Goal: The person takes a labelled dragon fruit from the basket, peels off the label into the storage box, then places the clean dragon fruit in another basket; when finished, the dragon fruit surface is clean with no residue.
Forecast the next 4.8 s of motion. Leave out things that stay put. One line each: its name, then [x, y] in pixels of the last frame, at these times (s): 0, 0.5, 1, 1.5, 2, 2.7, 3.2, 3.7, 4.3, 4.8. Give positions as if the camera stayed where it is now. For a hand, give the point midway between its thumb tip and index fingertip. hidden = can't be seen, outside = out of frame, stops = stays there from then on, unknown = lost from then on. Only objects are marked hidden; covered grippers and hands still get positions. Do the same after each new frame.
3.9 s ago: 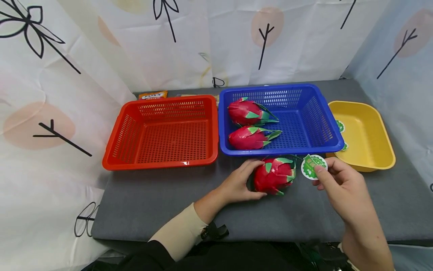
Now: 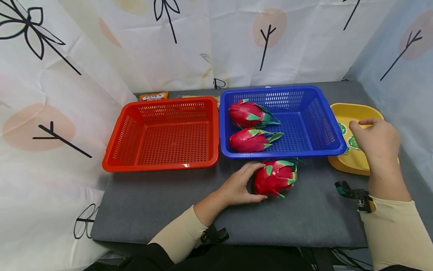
pink dragon fruit with green tips: [275, 178] [275, 179] [274, 179] [276, 180] [280, 184] [285, 191] [285, 197] [288, 169] [292, 119] [298, 112]
left hand: [265, 182] [265, 183] [265, 183] [265, 184] [267, 185] [267, 188] [266, 190] [264, 167] [272, 123] [288, 112]
right hand: [361, 125] [347, 125] [343, 130] [338, 133] [337, 134] [339, 131] [339, 129] [336, 131] stops

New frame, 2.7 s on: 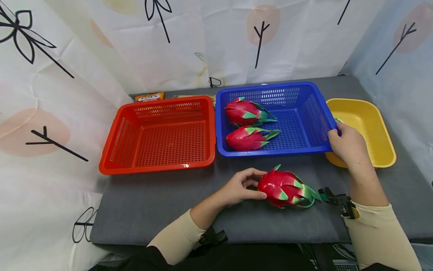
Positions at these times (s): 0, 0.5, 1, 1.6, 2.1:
pink dragon fruit with green tips: [283, 189] [283, 194] [285, 167] [287, 116] [294, 109]
left hand: [265, 186] [264, 188] [260, 165] [268, 121] [283, 110]

